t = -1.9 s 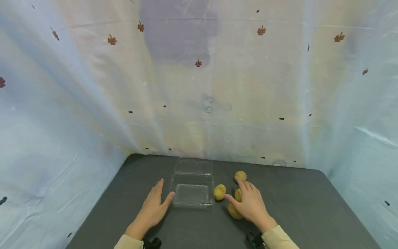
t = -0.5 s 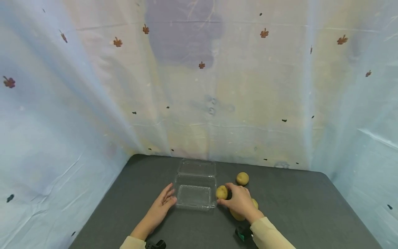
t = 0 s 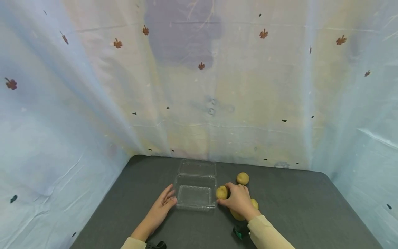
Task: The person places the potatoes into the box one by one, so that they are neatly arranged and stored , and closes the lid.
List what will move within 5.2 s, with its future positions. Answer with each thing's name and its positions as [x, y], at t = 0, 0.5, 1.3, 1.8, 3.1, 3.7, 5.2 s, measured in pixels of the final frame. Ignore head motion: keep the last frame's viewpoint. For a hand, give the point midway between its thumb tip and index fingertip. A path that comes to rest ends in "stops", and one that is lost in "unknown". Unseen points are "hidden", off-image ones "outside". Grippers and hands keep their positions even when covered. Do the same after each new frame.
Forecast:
yellow potato: [222, 193] [229, 187] [208, 183] [195, 185] [190, 192] [184, 190] [185, 191]
right hand: [218, 195] [225, 188] [204, 184] [191, 186] [187, 195] [180, 193] [229, 174]

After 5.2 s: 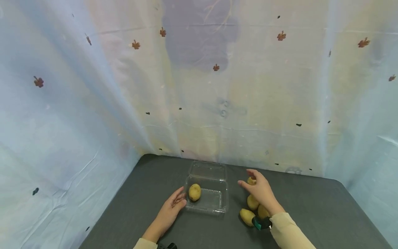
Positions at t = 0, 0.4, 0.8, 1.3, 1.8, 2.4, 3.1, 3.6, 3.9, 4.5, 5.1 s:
round brownish-yellow potato: [251, 181] [251, 181] [252, 183] [253, 183] [253, 182] [252, 183] [257, 177] [237, 178] [223, 184] [212, 189] [208, 191]
right hand: [240, 177] [252, 178] [254, 183] [253, 183] [252, 183] [251, 184] [256, 178] [234, 179] [219, 186] [207, 190] [204, 192]

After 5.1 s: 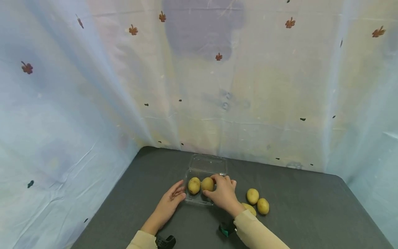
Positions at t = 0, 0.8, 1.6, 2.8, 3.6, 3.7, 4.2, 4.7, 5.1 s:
yellow potato: [252, 196] [252, 196] [252, 196] [252, 196] [252, 196] [252, 196] [253, 196] [252, 195] [248, 188]
right hand: [203, 186] [204, 186] [206, 184] [250, 190] [249, 195] [249, 195] [249, 196] [249, 195] [244, 187]

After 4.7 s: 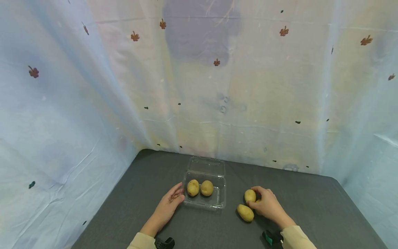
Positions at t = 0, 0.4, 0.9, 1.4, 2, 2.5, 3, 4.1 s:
yellow potato: [250, 196] [246, 189] [230, 185] [217, 186] [215, 187] [216, 190] stops
right hand: [246, 196] [242, 189] [225, 185] [213, 186] [210, 188] [211, 191] [211, 189] [237, 201]

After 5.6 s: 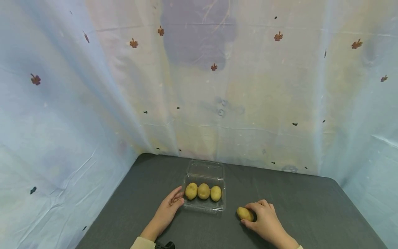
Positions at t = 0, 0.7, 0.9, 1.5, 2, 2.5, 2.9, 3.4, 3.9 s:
oblong yellow potato: [245, 214] [246, 201] [244, 196] [225, 191] [204, 194] [198, 195] [195, 196] [194, 201] [194, 201]
right hand: [240, 217] [241, 203] [239, 198] [220, 192] [199, 195] [192, 196] [190, 196] [193, 201] [195, 202]

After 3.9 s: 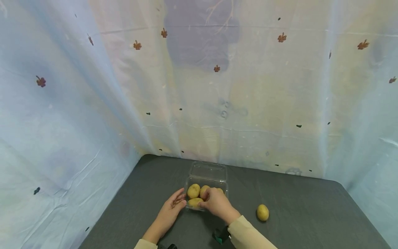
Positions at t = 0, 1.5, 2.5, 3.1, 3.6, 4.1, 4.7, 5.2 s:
small yellow potato: [262, 212] hidden [263, 211] [265, 213] [265, 214] [261, 208] [245, 195] [222, 197]
right hand: [197, 205] [244, 199] [255, 209] [260, 214] [262, 215] [257, 210] [241, 195] [218, 198]

